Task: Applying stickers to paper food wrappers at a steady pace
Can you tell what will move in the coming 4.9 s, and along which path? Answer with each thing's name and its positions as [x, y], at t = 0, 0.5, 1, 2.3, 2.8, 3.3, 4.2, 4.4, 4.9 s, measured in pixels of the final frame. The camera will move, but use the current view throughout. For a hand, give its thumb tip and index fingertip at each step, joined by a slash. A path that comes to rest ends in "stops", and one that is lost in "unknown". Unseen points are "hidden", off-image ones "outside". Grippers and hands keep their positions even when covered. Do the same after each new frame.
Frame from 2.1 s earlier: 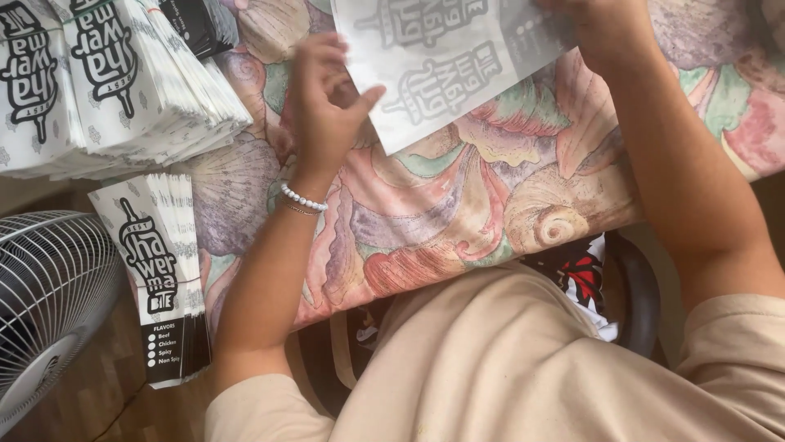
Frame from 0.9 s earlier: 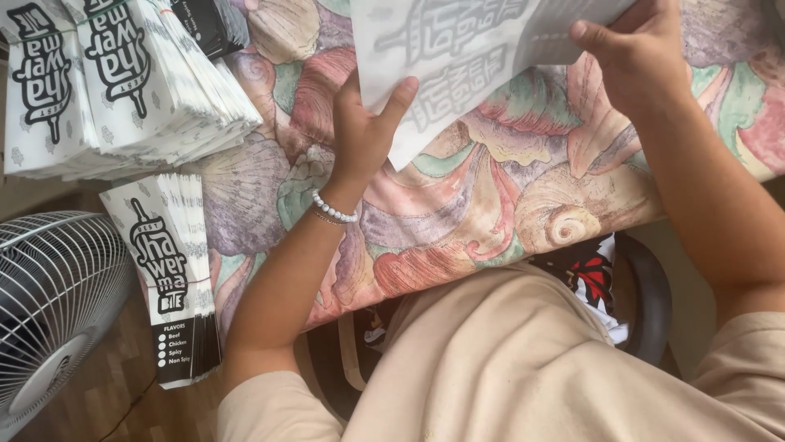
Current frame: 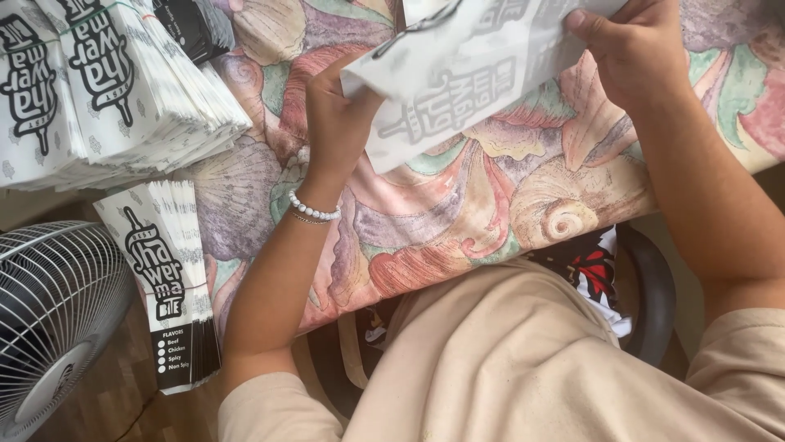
printed white paper shawarma wrapper: [472, 68] [461, 49] [461, 43] [455, 43] [453, 47] [529, 140] [509, 179] stops
left hand: [391, 75]/[391, 65] [387, 75]/[385, 51] [401, 81]/[398, 58] [399, 84]/[401, 71] [397, 88]/[400, 70] [407, 158]/[409, 120] [423, 107]/[421, 107] [420, 106]/[418, 109] [418, 115]/[424, 110]
right hand: [567, 19]/outside [557, 20]/outside [553, 22]/outside [546, 29]/[575, 33] unknown

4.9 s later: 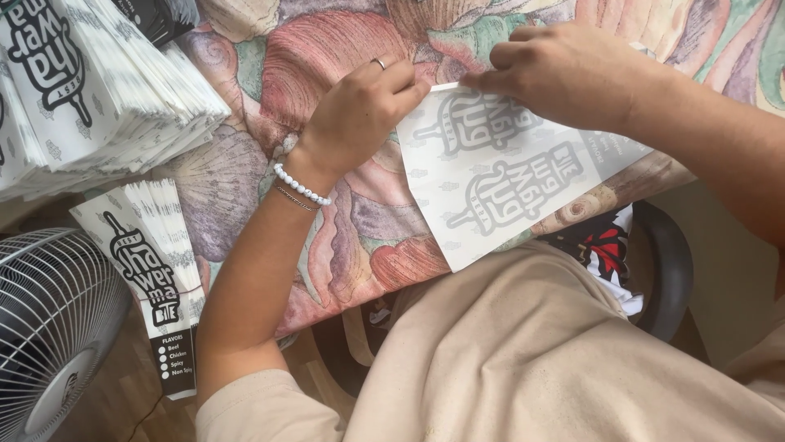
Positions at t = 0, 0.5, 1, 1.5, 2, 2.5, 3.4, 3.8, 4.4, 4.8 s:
printed white paper shawarma wrapper: [515, 160] [518, 160] [512, 161] [527, 155] [529, 157] [530, 155] [519, 149] [520, 146] [517, 150] [515, 155]
left hand: [415, 91]/[423, 85] [416, 94]/[419, 95] [378, 95]/[395, 91] [421, 121]/[444, 84] [414, 116]/[470, 73] [433, 111]/[482, 78] [443, 112]/[485, 72] [444, 108]/[475, 72] [481, 98]/[512, 57] [498, 115]/[542, 63]
right hand: [517, 76]/[467, 81] [516, 72]/[446, 83] [499, 78]/[443, 86] [585, 46]/[535, 63] [611, 59]/[537, 67] [618, 62]/[539, 72] [680, 24]/[689, 52] [582, 74]/[563, 67] [609, 54]/[583, 53] [622, 53]/[574, 67]

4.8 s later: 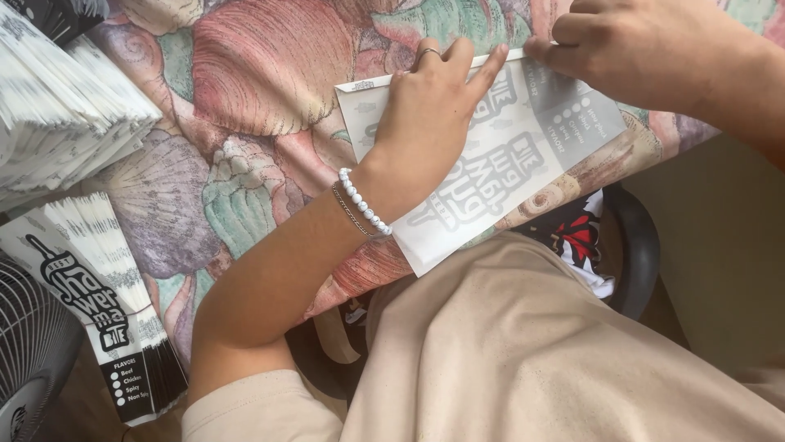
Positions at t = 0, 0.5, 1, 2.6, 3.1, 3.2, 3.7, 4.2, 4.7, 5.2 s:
printed white paper shawarma wrapper: [481, 145] [486, 142] [491, 128] [536, 12] [552, 64] [554, 73] [551, 60] [575, 73] [564, 76] [557, 79]
left hand: [459, 103]/[503, 45] [456, 92]/[504, 46] [453, 88]/[495, 38] [444, 29]/[439, 35] [415, 46]/[410, 4] [433, 76]/[421, 38] [418, 55]/[426, 39] [436, 133]/[445, 125] [436, 136]/[441, 131] [430, 138]/[441, 128]
right hand: [586, 31]/[537, 48] [621, 29]/[630, 49] [607, 31]/[574, 9] outside/[632, 3] unknown

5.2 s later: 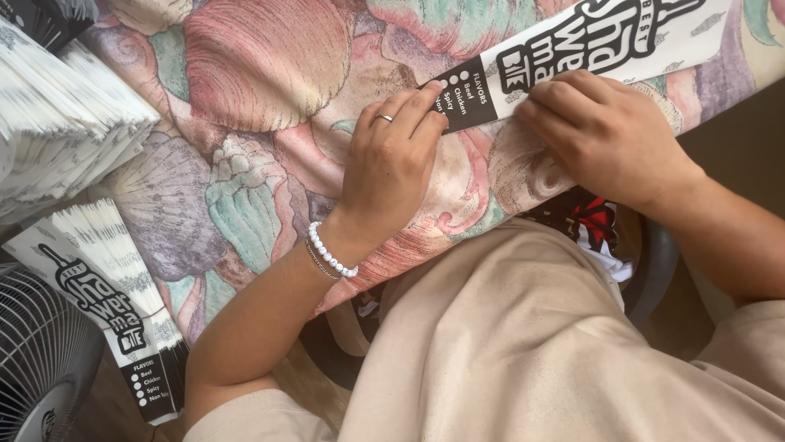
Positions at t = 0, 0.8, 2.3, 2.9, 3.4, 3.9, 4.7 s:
printed white paper shawarma wrapper: [567, 59] [565, 64] [564, 54] [568, 52] [587, 42] [572, 44] [571, 70]
left hand: [434, 129]/[445, 118] [423, 130]/[441, 126] [433, 134]/[453, 119] [435, 138]/[482, 114] [442, 125]/[474, 121] [430, 132]/[512, 104] [508, 49]/[507, 57]
right hand: [538, 111]/[523, 104] [588, 96]/[576, 94] outside/[645, 8] [657, 81]/[631, 71] [522, 77]/[489, 42] [727, 14]/[725, 27] [560, 70]/outside

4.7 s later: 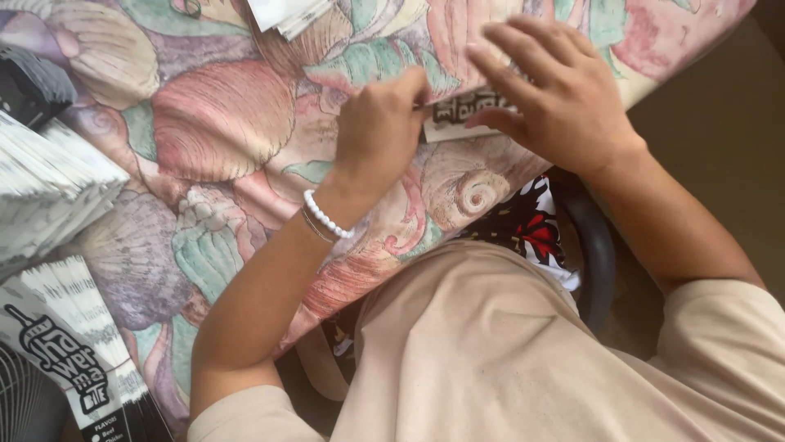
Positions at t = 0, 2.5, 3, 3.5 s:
small white bottle: hidden outside [162, 8] [147, 13]
left hand: [425, 102]/[424, 107] outside [184, 8]/outside [300, 31]/[292, 6]

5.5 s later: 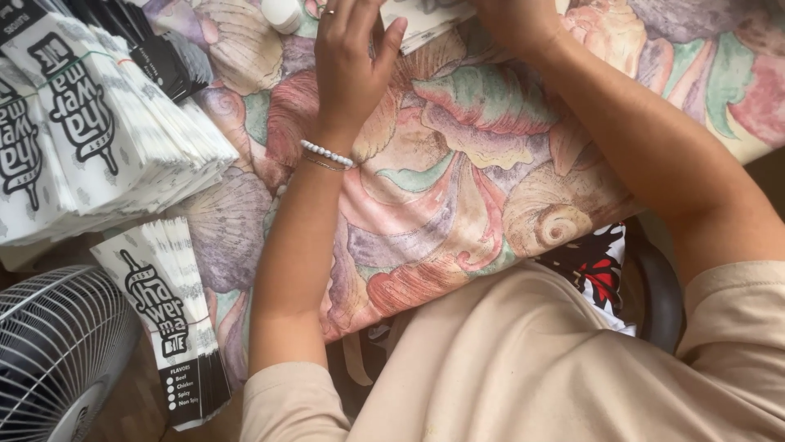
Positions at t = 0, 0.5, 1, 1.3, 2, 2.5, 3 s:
printed white paper shawarma wrapper: [432, 12] [486, 28] [517, 95] [524, 91] [565, 69] [577, 71] [573, 74]
left hand: [405, 19]/outside [360, 21]/outside [443, 98]/[435, 65] [452, 103]/[446, 87] [469, 92]/[467, 66] [473, 106]/[470, 86] [471, 107]/[465, 91]

